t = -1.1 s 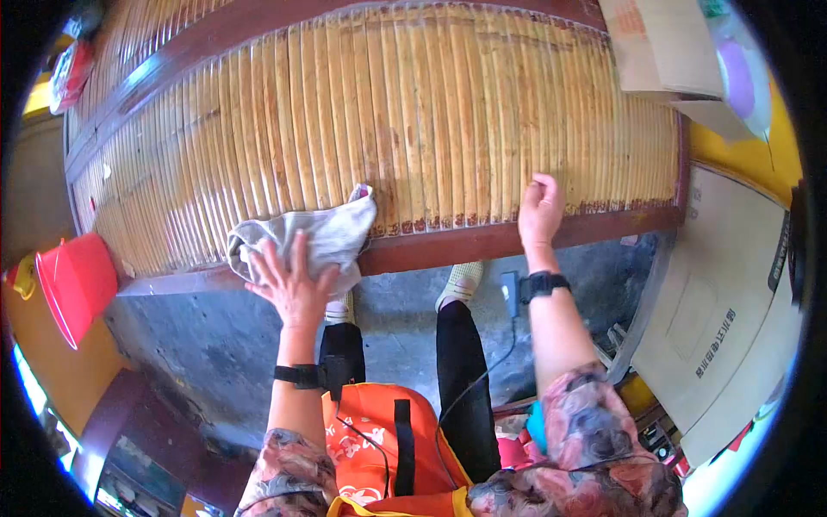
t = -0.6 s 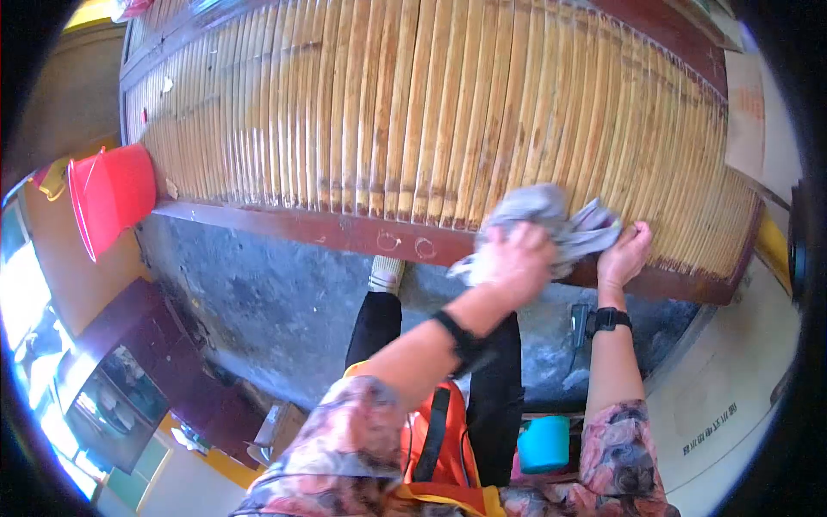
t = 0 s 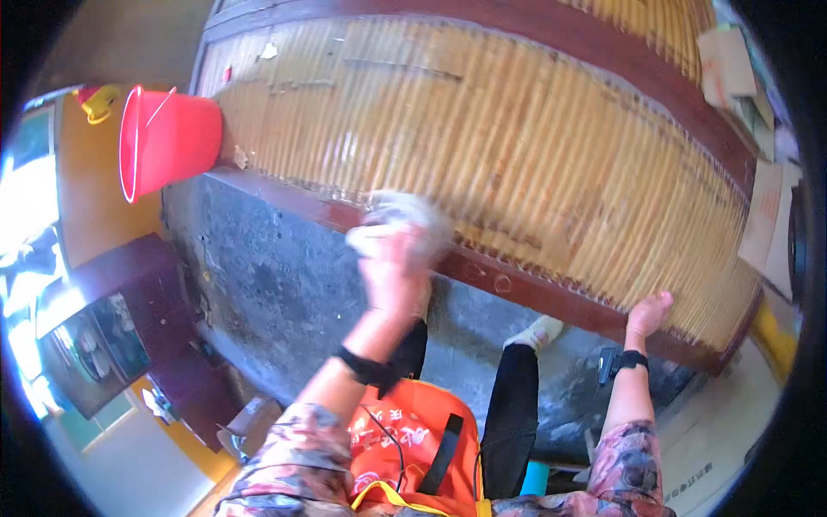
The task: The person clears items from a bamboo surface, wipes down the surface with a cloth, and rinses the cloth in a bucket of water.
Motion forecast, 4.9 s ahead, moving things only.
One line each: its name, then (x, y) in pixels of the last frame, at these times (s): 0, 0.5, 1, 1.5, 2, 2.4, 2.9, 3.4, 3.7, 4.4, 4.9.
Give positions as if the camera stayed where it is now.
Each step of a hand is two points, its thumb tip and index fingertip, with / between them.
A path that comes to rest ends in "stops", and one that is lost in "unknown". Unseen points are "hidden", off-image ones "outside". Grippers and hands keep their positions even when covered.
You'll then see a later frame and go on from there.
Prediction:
grey cloth: (403, 227) (307, 180) (301, 150) (241, 186) (261, 105) (367, 44) (232, 195) (358, 170) (238, 184) (63, 166) (171, 119)
left hand: (418, 259)/(420, 234) (316, 207)/(308, 186) (318, 184)/(312, 157) (233, 178)/(229, 172) (278, 121)/(268, 100) (380, 53)/(368, 28) (222, 180)/(215, 186) (361, 193)/(355, 160) (241, 193)/(227, 190) (51, 200)/(57, 190) (167, 148)/(171, 136)
right hand: (658, 290)/(664, 288) (466, 126)/(471, 120) (465, 126)/(473, 120) (463, 126)/(470, 121) (465, 126)/(472, 123) (464, 124)/(469, 120) (464, 124)/(467, 119) (463, 125)/(468, 120) (467, 129)/(474, 123) (78, 165)/(88, 135) (171, 142)/(178, 114)

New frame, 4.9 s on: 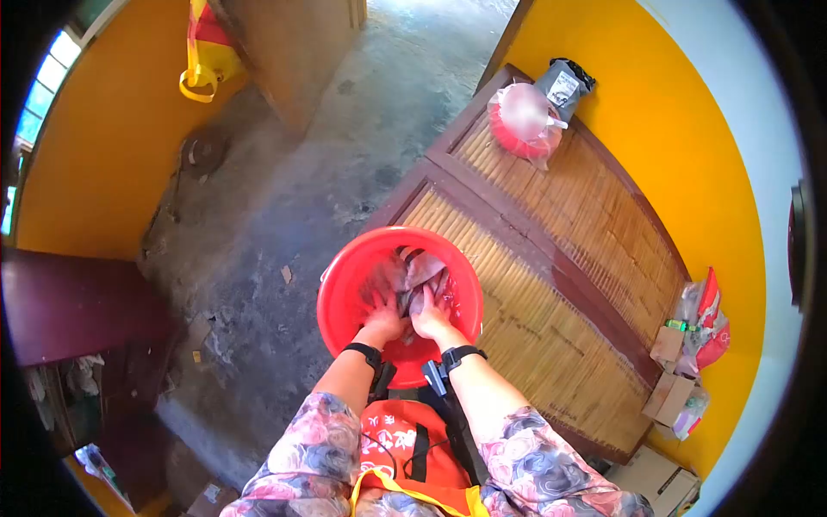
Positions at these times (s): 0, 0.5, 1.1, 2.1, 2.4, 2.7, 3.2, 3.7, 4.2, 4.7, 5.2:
grey cloth: (408, 279) (405, 308) (439, 322) (436, 299) (418, 302) (417, 290) (431, 294) (425, 281) (412, 296) (425, 298) (417, 307)
left hand: (403, 316)/(386, 288) (390, 310)/(388, 297) (419, 311)/(428, 305) (443, 309)/(446, 298) (420, 279)/(417, 277) (398, 283)/(407, 290) (432, 282)/(432, 274) (427, 296)/(429, 291) (391, 266)/(401, 280) (427, 318)/(428, 297) (401, 285)/(390, 289)
right hand: (414, 315)/(425, 283) (427, 327)/(417, 318) (466, 329)/(454, 302) (447, 281)/(427, 293) (426, 303)/(432, 299) (423, 292)/(441, 296) (435, 293)/(426, 291) (442, 273)/(423, 274) (430, 300)/(443, 298) (440, 286)/(416, 300) (434, 300)/(428, 292)

